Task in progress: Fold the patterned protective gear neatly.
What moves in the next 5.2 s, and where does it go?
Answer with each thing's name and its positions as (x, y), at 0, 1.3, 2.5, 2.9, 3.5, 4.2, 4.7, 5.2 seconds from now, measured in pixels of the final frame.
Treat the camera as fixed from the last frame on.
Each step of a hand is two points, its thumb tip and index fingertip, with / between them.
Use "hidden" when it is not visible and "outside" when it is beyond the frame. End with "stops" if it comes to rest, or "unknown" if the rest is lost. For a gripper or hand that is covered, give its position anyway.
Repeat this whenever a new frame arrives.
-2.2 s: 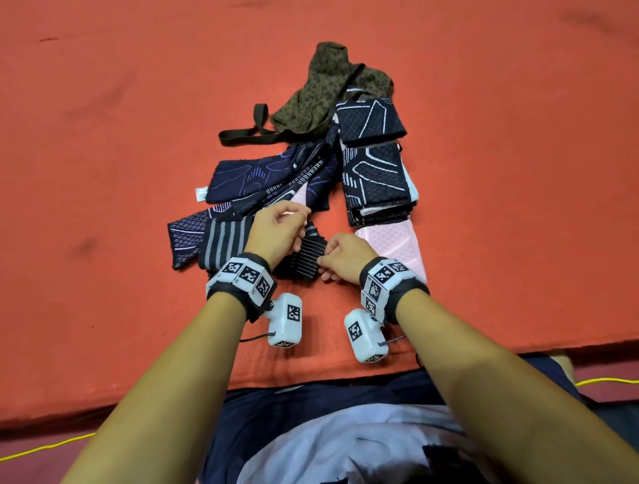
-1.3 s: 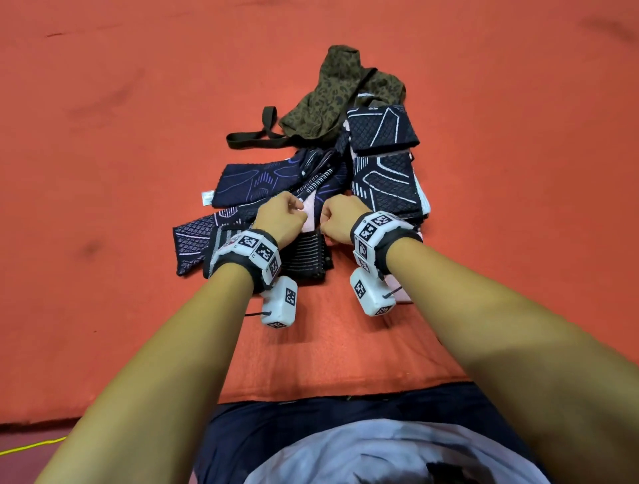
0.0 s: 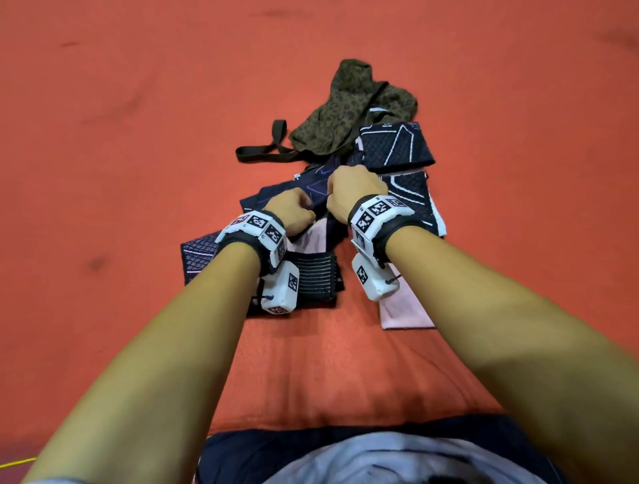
navy knee sleeve with purple lines: (312, 187) (349, 244) (377, 281) (377, 279) (382, 280) (381, 265) (379, 276) (378, 282)
left hand: (312, 215)/(310, 207) (321, 251)/(304, 231) (376, 296)/(372, 287) (341, 288)/(364, 271) (343, 282)/(363, 258) (370, 259)/(373, 218) (365, 253)/(369, 250) (365, 256)/(367, 251)
right hand: (339, 197)/(334, 193) (358, 284)/(363, 262) (374, 247)/(376, 264) (393, 268)/(392, 272) (404, 275)/(408, 280) (389, 258)/(408, 255) (378, 250)/(385, 250) (388, 257)/(396, 257)

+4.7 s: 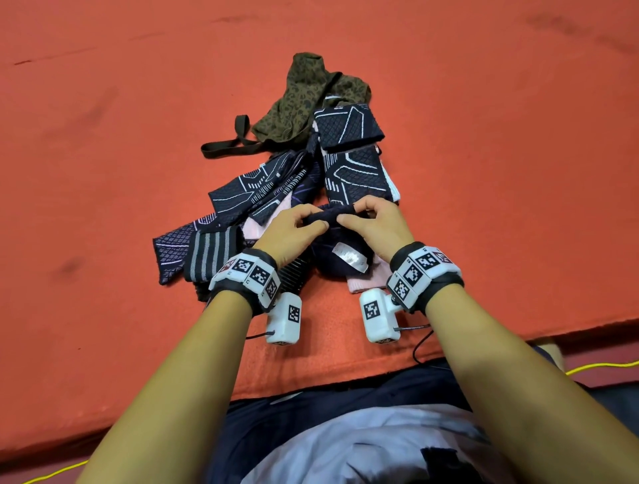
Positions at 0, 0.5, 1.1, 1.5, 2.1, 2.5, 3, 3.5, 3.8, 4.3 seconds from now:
navy knee sleeve with purple lines: (339, 239) (339, 248) (347, 254) (338, 255) (345, 232) (346, 237) (372, 250) (374, 253) (362, 261) (367, 245)
left hand: (325, 221)/(329, 219) (325, 222)/(326, 219) (329, 229)/(317, 233) (323, 220)/(313, 224) (315, 212)/(332, 226) (323, 224)/(327, 228) (353, 268)/(352, 246) (361, 267)/(355, 236) (331, 246)/(335, 237) (279, 242)/(289, 236)
right hand: (334, 215)/(342, 215) (346, 222)/(352, 221) (356, 227)/(364, 217) (352, 220)/(358, 212) (363, 215)/(360, 222) (363, 217)/(375, 232) (378, 241)/(384, 227) (394, 246)/(392, 226) (361, 236)/(348, 234) (300, 267)/(306, 253)

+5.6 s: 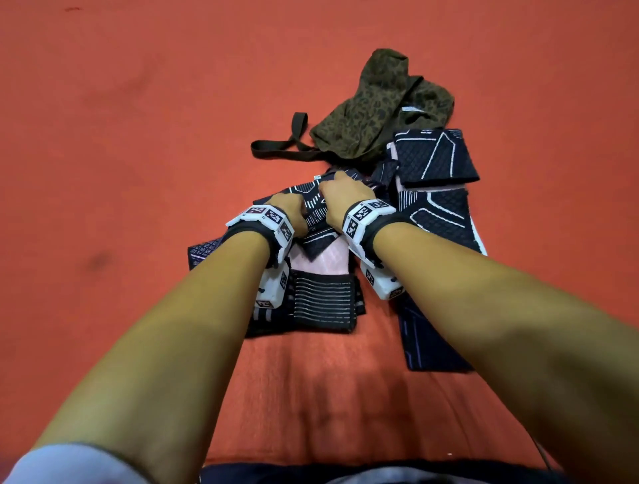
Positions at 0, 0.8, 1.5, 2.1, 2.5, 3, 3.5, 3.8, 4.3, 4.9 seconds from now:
black knee sleeve with white lines: (313, 203) (341, 197) (374, 298) (366, 299) (384, 291) (393, 311) (397, 304) (398, 302) (406, 300) (420, 293)
left hand: (302, 227)/(300, 214) (321, 210)/(327, 197) (357, 292)/(348, 275) (331, 279)/(326, 249) (382, 276)/(384, 257) (385, 277)/(400, 272) (392, 295)/(398, 268) (388, 275)/(382, 251) (381, 273)/(383, 269) (402, 286)/(403, 276)
right hand: (334, 207)/(329, 195) (366, 196)/(356, 189) (401, 333)/(387, 329) (388, 319)/(375, 285) (387, 313)/(377, 302) (401, 305)/(409, 299) (418, 288)/(427, 300) (425, 289)/(431, 297) (446, 295)/(454, 263) (466, 274)/(470, 269)

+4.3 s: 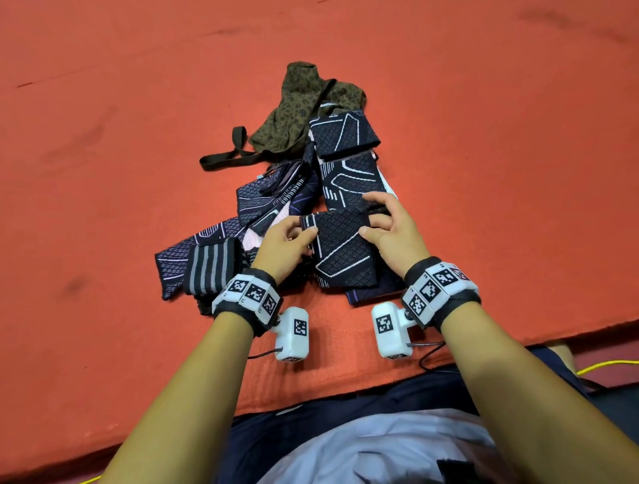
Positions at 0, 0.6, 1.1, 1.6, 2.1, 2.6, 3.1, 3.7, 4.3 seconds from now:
black knee sleeve with white lines: (342, 250) (351, 240) (356, 253) (372, 260) (365, 260) (360, 263) (364, 274) stops
black knee sleeve with pink lines: (265, 195) (265, 195) (265, 195) (265, 195) (265, 195) (265, 195) (265, 195) (274, 174) (276, 175)
left hand: (313, 228)/(314, 225) (328, 232)/(329, 225) (338, 260)/(321, 228) (357, 282)/(351, 246) (358, 278)/(348, 243) (353, 272)/(345, 245) (287, 216)/(283, 209) (266, 192)/(271, 181) (256, 186)/(270, 183)
right hand: (364, 231)/(361, 202) (370, 207)/(369, 201) (378, 234)/(373, 228) (395, 255)/(388, 233) (371, 268)/(369, 242) (367, 258)/(360, 243) (300, 201)/(299, 197) (290, 172)/(286, 164) (286, 172)/(283, 170)

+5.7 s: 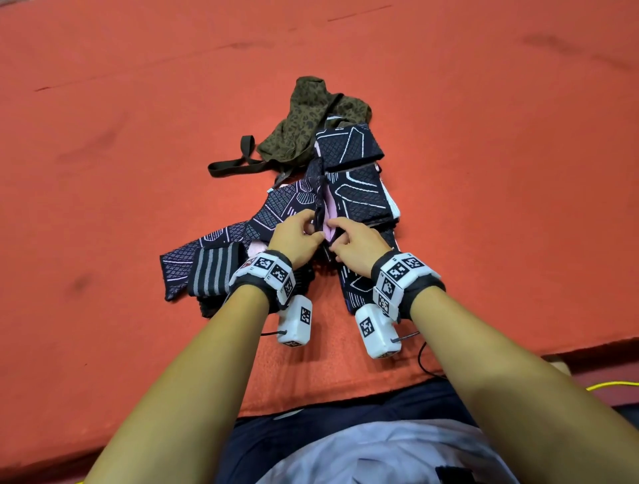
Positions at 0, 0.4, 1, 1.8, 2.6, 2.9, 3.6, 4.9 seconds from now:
black knee sleeve with pink lines: (323, 210) (328, 211) (335, 213) (350, 230) (325, 236) (322, 239) (320, 238) (338, 250)
left hand: (320, 234)/(320, 226) (326, 234)/(323, 224) (327, 233)/(329, 223) (342, 237)/(351, 243) (301, 229)/(305, 231) (298, 229)/(302, 231) (295, 227)/(299, 228) (323, 230)/(317, 240)
right hand: (341, 244)/(324, 223) (342, 247)/(340, 211) (332, 246)/(337, 234) (354, 245)/(343, 219) (341, 255)/(334, 236) (327, 245)/(339, 244) (333, 254)/(335, 232) (351, 225)/(362, 221)

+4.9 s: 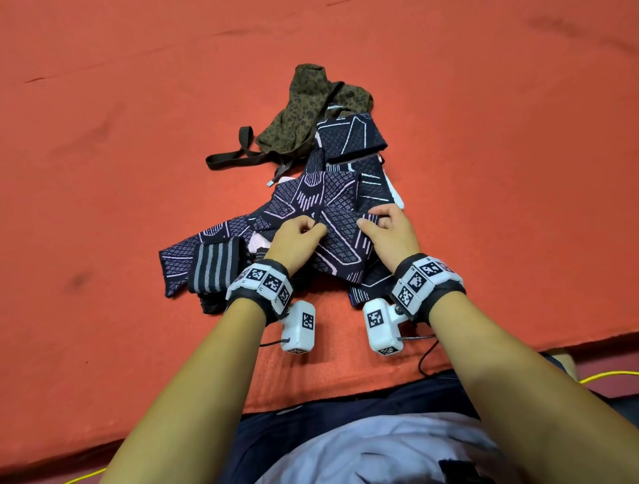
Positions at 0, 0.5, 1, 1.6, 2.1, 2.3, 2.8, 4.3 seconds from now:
black knee sleeve with pink lines: (341, 245) (343, 241) (348, 250) (354, 260) (350, 264) (356, 265) (365, 259) (362, 279)
left hand: (326, 224)/(320, 235) (323, 211)/(323, 224) (324, 238)/(322, 229) (336, 264)/(338, 264) (333, 250)/(340, 253) (337, 248)/(344, 248) (362, 266)/(357, 259) (324, 253)/(324, 222)
right hand: (355, 219)/(366, 215) (352, 216)/(367, 217) (355, 245)/(353, 237) (370, 246)/(363, 244) (374, 237)/(367, 242) (383, 244)/(373, 246) (388, 254)/(385, 247) (341, 227)/(347, 217)

